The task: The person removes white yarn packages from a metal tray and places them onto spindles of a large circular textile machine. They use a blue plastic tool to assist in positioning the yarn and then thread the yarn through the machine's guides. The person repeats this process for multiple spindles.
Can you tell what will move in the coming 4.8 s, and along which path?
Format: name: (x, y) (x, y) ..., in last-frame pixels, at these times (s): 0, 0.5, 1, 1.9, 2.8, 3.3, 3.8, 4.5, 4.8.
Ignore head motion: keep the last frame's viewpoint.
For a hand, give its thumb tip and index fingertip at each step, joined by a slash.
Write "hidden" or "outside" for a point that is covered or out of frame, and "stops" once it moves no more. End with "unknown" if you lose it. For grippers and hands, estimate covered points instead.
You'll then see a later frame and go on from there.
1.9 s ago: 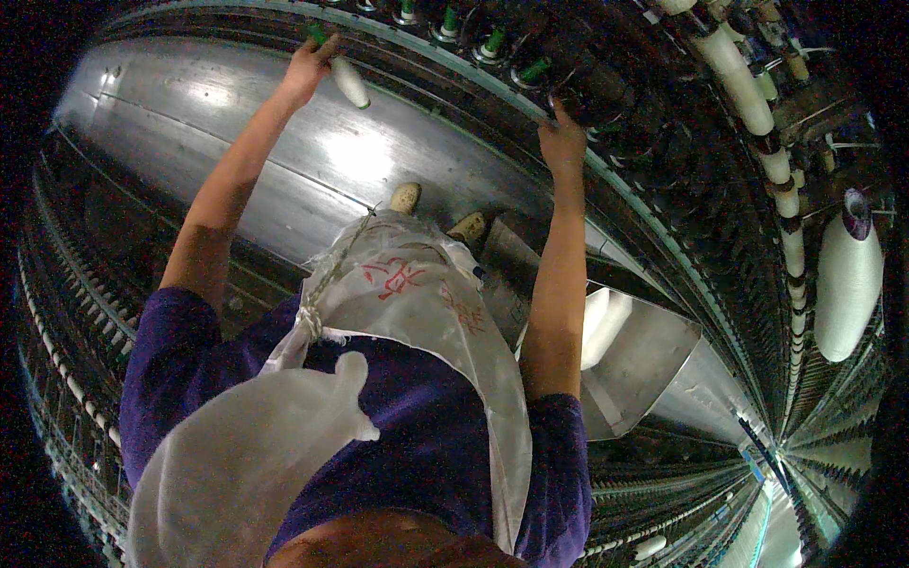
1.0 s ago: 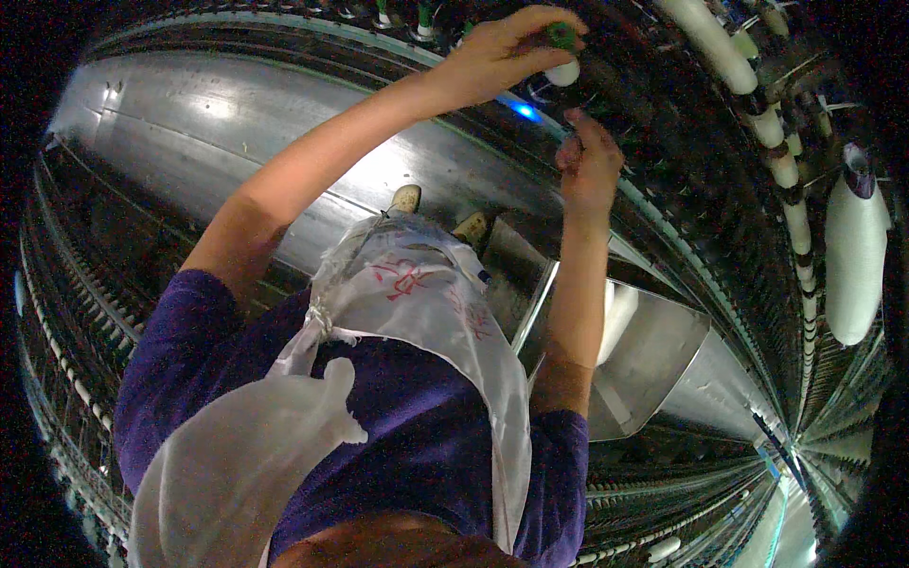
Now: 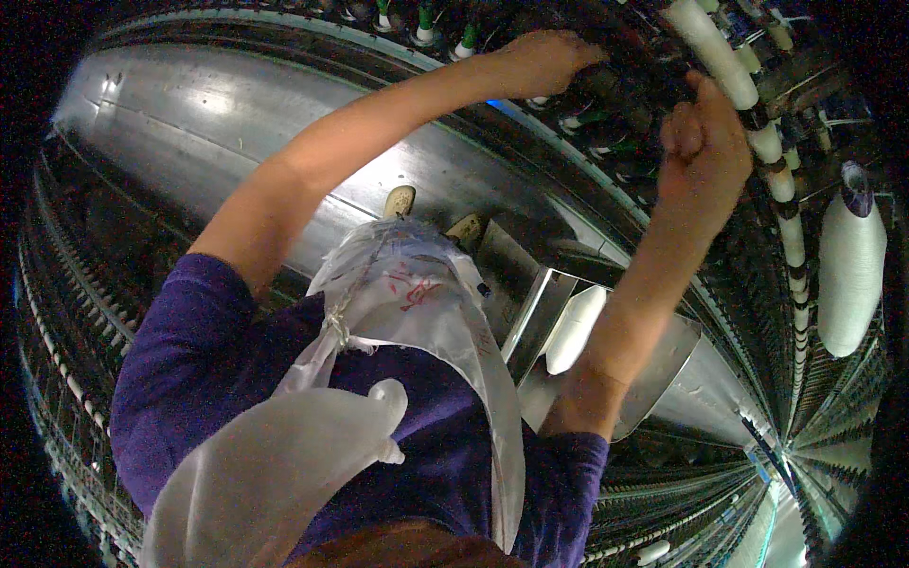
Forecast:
white segmented clearer roller: (713, 54) (731, 63) (554, 127) (737, 37) (713, 61) stops
green bobbin with white yarn: hidden hidden hidden hidden hidden hidden (526, 92) (498, 66) (522, 41)
left hand: (579, 64)/(604, 47) (728, 79)/(768, 82) (574, 148)/(622, 138) (739, 72)/(747, 68) (505, 92)/(500, 53) (504, 73)/(501, 36) (491, 75)/(491, 43) (511, 68)/(501, 45) (543, 43)/(539, 22)
right hand: (686, 92)/(671, 86) (551, 91)/(557, 90) (716, 9)/(726, 20) (791, 82)/(801, 85) (495, 206)/(506, 178) unknown

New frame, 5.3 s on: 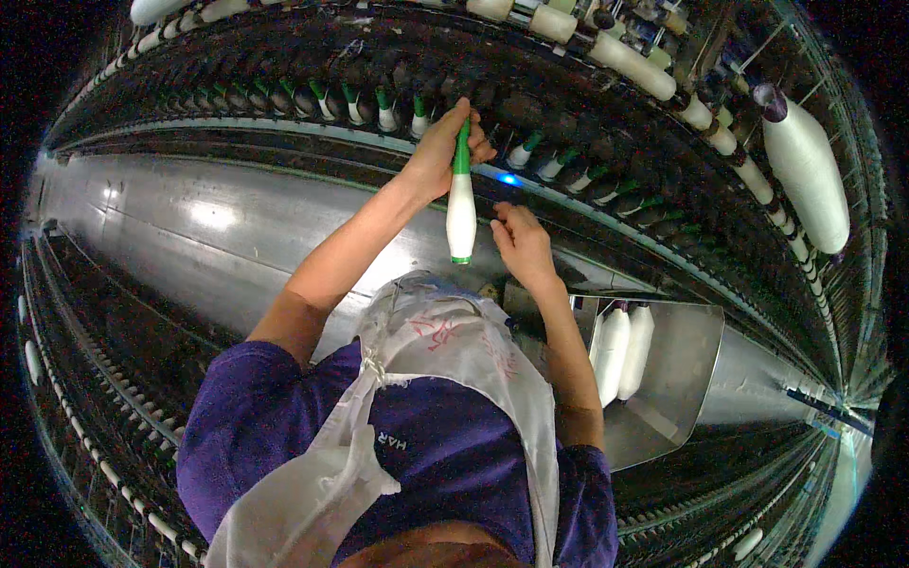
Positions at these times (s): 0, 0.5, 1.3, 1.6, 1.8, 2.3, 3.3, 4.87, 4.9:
green bobbin with white yarn: (462, 196) (499, 236) (481, 247) (489, 258) (478, 246) (412, 214) (283, 198) (498, 142) (498, 143)
left hand: (462, 100)/(477, 120) (479, 234)/(484, 242) (447, 259)/(483, 223) (452, 250)/(490, 215) (449, 230)/(490, 208) (424, 222)/(437, 195) (282, 180)/(278, 176) (505, 133)/(499, 108) (505, 125)/(502, 97)
right hand: (495, 224)/(497, 208) (478, 241)/(476, 228) (492, 265)/(501, 253) (474, 258)/(482, 246) (477, 272)/(491, 271) (586, 208)/(575, 210) (479, 179)/(511, 150) (602, 74)/(587, 78) (598, 70)/(582, 74)

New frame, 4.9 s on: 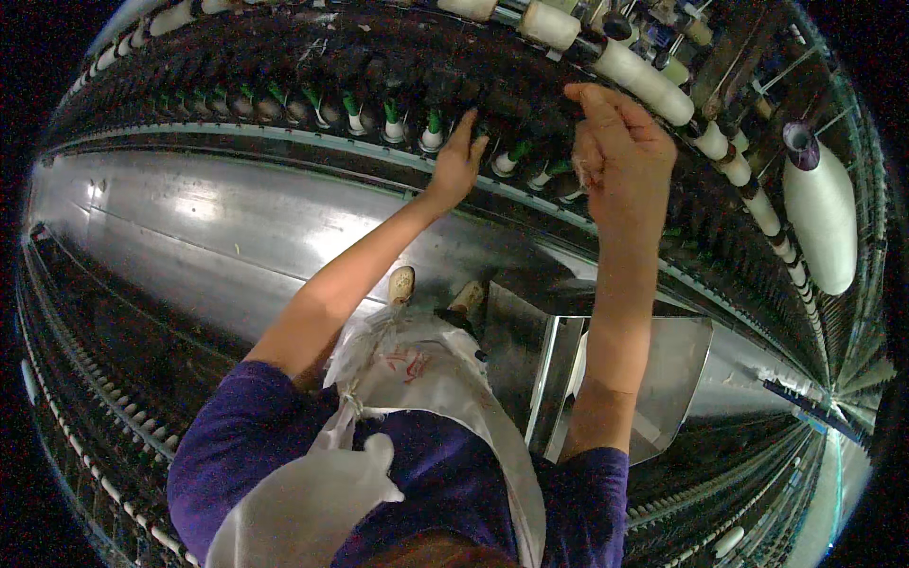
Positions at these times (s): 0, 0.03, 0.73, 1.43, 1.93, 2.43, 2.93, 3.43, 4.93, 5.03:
green bobbin with white yarn: (510, 158) (510, 158) (510, 158) (510, 158) (510, 158) (528, 149) (466, 285) (422, 302) (437, 304) (447, 318)
left hand: (480, 133)/(475, 107) (480, 125)/(477, 96) (415, 228)/(421, 202) (431, 238)/(435, 224) (505, 193)/(506, 161) (536, 138)/(524, 115) (504, 123)/(516, 139) (463, 177)/(462, 195) (460, 231)/(474, 258) (469, 237)/(485, 270)
right hand: (581, 83)/(564, 85) (577, 79)/(559, 81) (470, 124)/(479, 122) (588, 2)/(598, 7) (521, 241)/(523, 228) (512, 298)/(506, 272) (483, 283)/(483, 277) (443, 290)/(464, 292) (476, 274)/(468, 274) (493, 257)/(484, 259)

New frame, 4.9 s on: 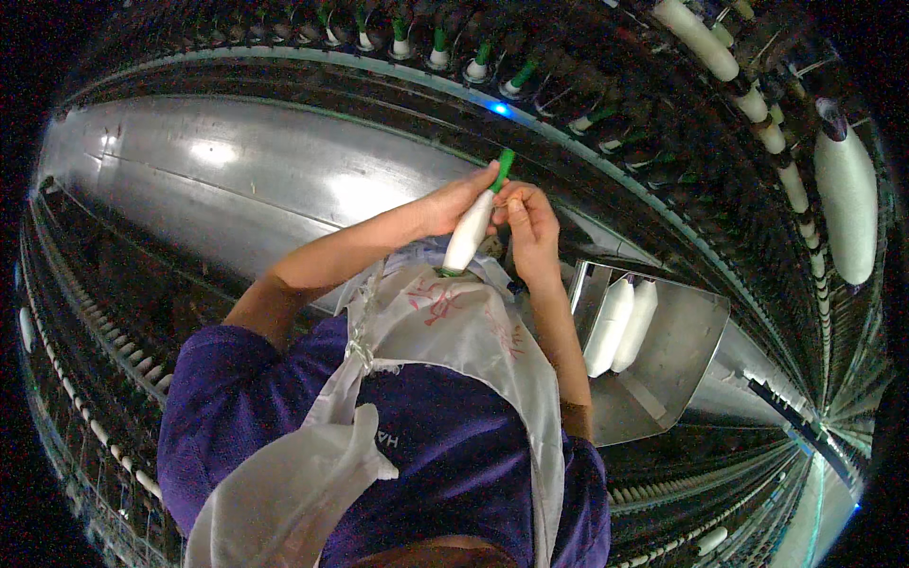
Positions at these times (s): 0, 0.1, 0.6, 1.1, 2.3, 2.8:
green bobbin with white yarn: (476, 216) (487, 225) (343, 141) (292, 118) (567, 84) (553, 100)
left hand: (497, 160)/(508, 190) (507, 166)/(518, 203) (365, 146)/(374, 130) (297, 94)/(293, 99) (568, 87)/(575, 65) (564, 104)/(558, 82)
right hand: (513, 199)/(504, 200) (532, 184)/(522, 186) (585, 183)/(589, 182) (519, 124)/(534, 117) (603, 118)/(591, 121) (725, 83)/(701, 76)

